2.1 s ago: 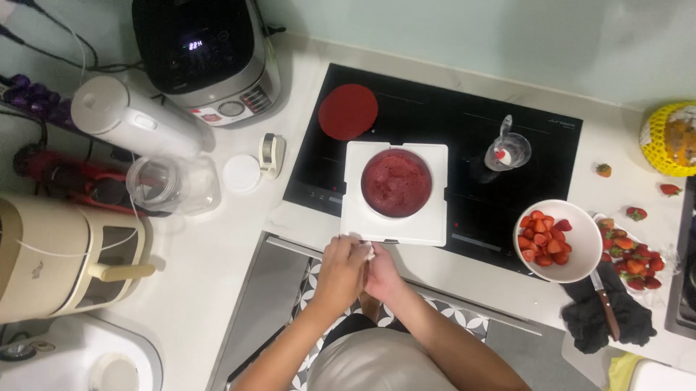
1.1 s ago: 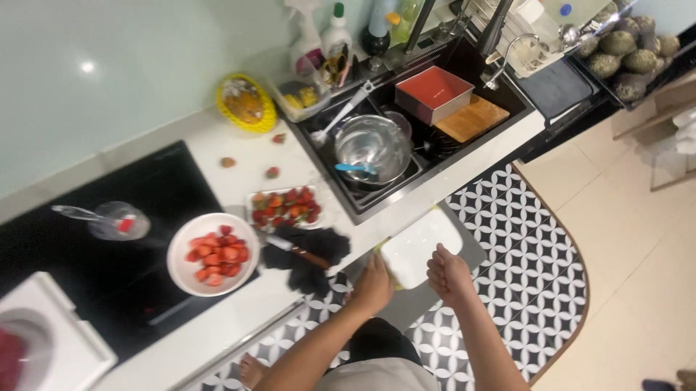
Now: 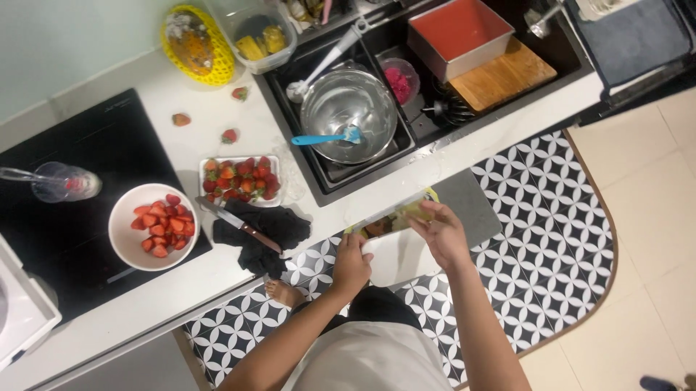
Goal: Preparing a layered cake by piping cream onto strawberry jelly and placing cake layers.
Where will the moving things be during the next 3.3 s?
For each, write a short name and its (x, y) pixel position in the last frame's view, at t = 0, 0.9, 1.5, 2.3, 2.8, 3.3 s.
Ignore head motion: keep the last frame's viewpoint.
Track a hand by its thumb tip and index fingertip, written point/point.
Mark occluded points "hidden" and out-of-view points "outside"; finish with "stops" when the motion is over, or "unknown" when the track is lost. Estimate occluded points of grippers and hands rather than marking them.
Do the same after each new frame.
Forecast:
white trash bin lid: (400, 257) (376, 281) stops
left hand: (371, 255)/(363, 243) (273, 287)/(250, 271) (281, 278)/(271, 264) (326, 309)/(322, 302) unknown
right hand: (428, 226)/(421, 202) (290, 265)/(295, 221) (305, 246)/(311, 205) (518, 314)/(536, 275) outside outside

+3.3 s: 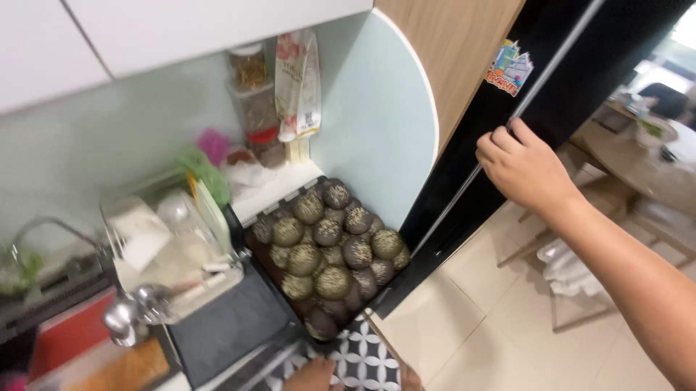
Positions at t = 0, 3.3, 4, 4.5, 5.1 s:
left hand: (341, 385)/(330, 362) outside outside outside outside

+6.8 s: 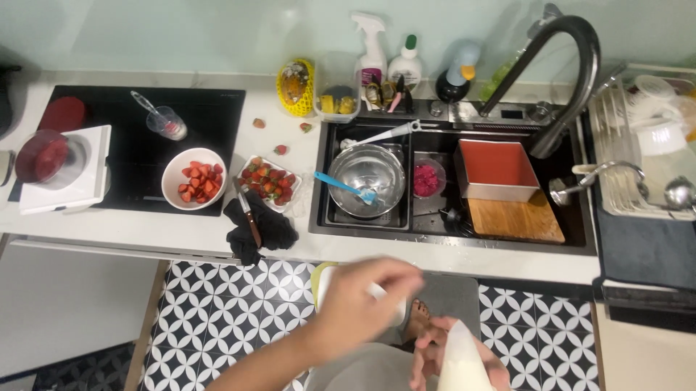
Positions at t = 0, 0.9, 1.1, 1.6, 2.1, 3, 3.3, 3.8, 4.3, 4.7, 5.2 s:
cream-filled piping bag: (462, 365) (424, 330) (428, 326) (465, 337) (469, 329) (417, 323) (386, 347) (409, 370) (421, 381) (422, 381) (415, 374)
gold-handled scissors: hidden hidden hidden hidden hidden (364, 277) (349, 328) (323, 328) (325, 289) (315, 305) (315, 325)
white trash bin lid: (332, 285) (332, 285) (332, 285) (332, 285) (332, 285) (332, 285) (332, 285) (332, 285) (358, 304) (359, 315) (355, 327)
left hand: (413, 284)/(414, 275) (273, 204)/(266, 197) (343, 148)/(344, 146) (396, 92)/(409, 76) (391, 91)/(402, 80) (360, 312)/(368, 300) (368, 372)/(371, 362) (327, 359)/(336, 314) (318, 297)/(315, 276) (313, 307)/(305, 298) (310, 330)/(303, 318)
right hand: outside/(444, 339) (448, 311)/(403, 280) (456, 315)/(406, 282) (500, 349)/(455, 307) (502, 335)/(464, 295) (443, 311)/(399, 260) (402, 326)/(363, 282) (424, 345)/(392, 296) (438, 356)/(410, 304) (438, 357)/(413, 304) (421, 332)/(386, 295)

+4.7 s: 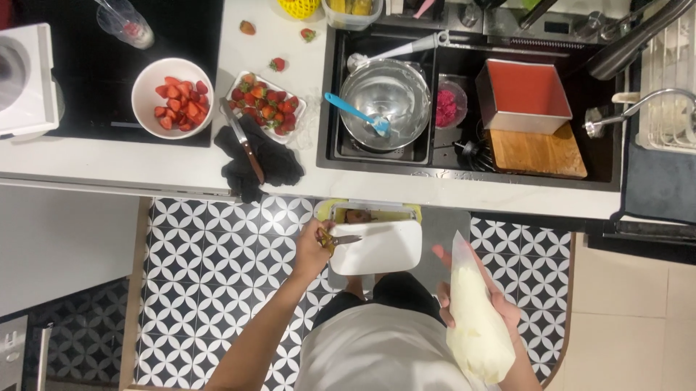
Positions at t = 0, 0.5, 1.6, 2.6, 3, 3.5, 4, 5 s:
cream-filled piping bag: (475, 317) (471, 312) (479, 313) (470, 310) (445, 291) (443, 294) (429, 298) (404, 272)
gold-handled scissors: (334, 240) (333, 259) (364, 277) (367, 278) (353, 280) (356, 250) (358, 239) (354, 236)
white trash bin lid: (376, 248) (371, 259) (364, 259) stops
left hand: (332, 242)/(324, 233) (328, 264)/(320, 253) (366, 300)/(380, 250) (366, 294)/(380, 260) (360, 292)/(371, 272) (352, 273)/(347, 265) (344, 257)/(341, 248) (341, 262)/(335, 246)
right hand: (499, 296)/(459, 241) (483, 272)/(431, 233) (470, 270)/(413, 245) (458, 275)/(409, 255) (425, 260)/(391, 251) (426, 261)/(401, 260) (418, 270)/(394, 248) (401, 241)/(378, 234)

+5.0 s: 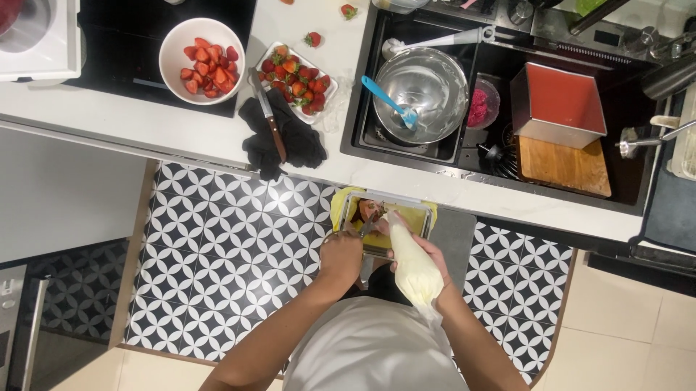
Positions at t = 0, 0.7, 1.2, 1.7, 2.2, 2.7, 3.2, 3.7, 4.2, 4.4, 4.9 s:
cream-filled piping bag: (414, 268) (419, 271) (479, 297) (488, 307) (496, 284) (464, 234) (290, 190) (7, 177) outside outside outside
gold-handled scissors: (367, 227) (365, 223) (371, 232) (358, 200) (347, 136) (344, 137) (334, 137) stops
white trash bin lid: (376, 252) (376, 252) (393, 261) (388, 232) (392, 222) stops
left hand: (350, 251)/(347, 235) (347, 246)/(345, 229) (356, 250)/(357, 236) (354, 216)/(349, 193) (348, 160)/(335, 148) (351, 163)/(335, 151) (194, 210)/(167, 163) outside outside outside outside
right hand: (415, 237)/(391, 228) (419, 239)/(401, 214) (493, 263)/(471, 226) (505, 273)/(463, 238) (509, 246)/(460, 221) (477, 196)/(425, 174) (293, 138)/(258, 127) (82, 131)/(67, 137) outside outside outside

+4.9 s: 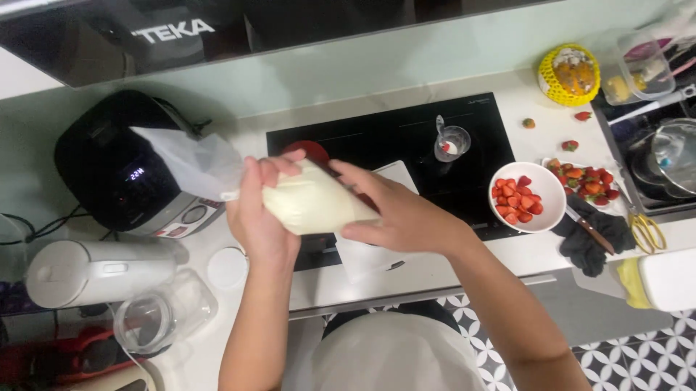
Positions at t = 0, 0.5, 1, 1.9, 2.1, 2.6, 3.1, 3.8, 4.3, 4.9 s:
cream-filled piping bag: (304, 200) (316, 195) (339, 193) (349, 198) (352, 198) (358, 198) (362, 200) (363, 202) (367, 198) (371, 204)
red layered cake on white square board: (372, 234) (372, 234) (378, 212) (378, 223) (379, 223) (379, 222) (379, 219) (384, 219) stops
left hand: (248, 162)/(273, 184) (291, 173)/(309, 186) (291, 171)/(317, 193) (304, 183)/(324, 197) (305, 183)/(325, 202) (312, 177)/(330, 198) (315, 176)/(333, 199) (318, 177)/(338, 203) (324, 172)/(342, 196) (331, 171)/(347, 198)
right hand: (346, 235)/(336, 164) (425, 202)/(434, 173) (421, 208)/(415, 183) (407, 259)/(432, 212) (406, 262)/(431, 215) (407, 260)/(436, 214) (418, 246)/(429, 195) (431, 208)/(433, 165) (406, 260)/(432, 211) (425, 233)/(414, 185)

